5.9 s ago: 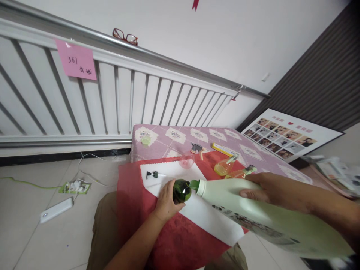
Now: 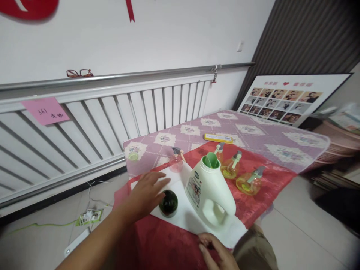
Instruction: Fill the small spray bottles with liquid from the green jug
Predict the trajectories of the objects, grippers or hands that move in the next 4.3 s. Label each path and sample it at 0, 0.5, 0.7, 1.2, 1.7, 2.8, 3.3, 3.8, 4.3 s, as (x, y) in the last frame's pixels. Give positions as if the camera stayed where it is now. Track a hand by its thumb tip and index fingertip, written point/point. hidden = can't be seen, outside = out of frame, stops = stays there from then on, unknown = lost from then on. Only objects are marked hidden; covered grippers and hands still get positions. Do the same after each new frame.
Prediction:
left hand: (160, 192)/(167, 181) (171, 211)/(160, 190) (170, 207)/(164, 189) stops
right hand: (199, 241)/(197, 237) (172, 200)/(171, 187) (167, 198)/(165, 187) (166, 199)/(165, 192) (163, 196)/(169, 193) (166, 199)/(167, 191) (167, 201)/(167, 190) (166, 202)/(166, 189) (167, 202)/(165, 193)

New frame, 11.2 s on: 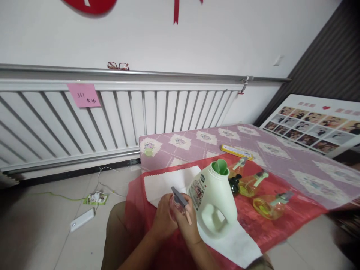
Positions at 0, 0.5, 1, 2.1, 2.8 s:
grey trigger spray head: (179, 197) (179, 197) (186, 186) (157, 184) (157, 185)
right hand: (174, 205)/(178, 196) (173, 202)/(175, 196) (180, 195)/(179, 188) (160, 174)/(160, 170) (239, 225)/(249, 218)

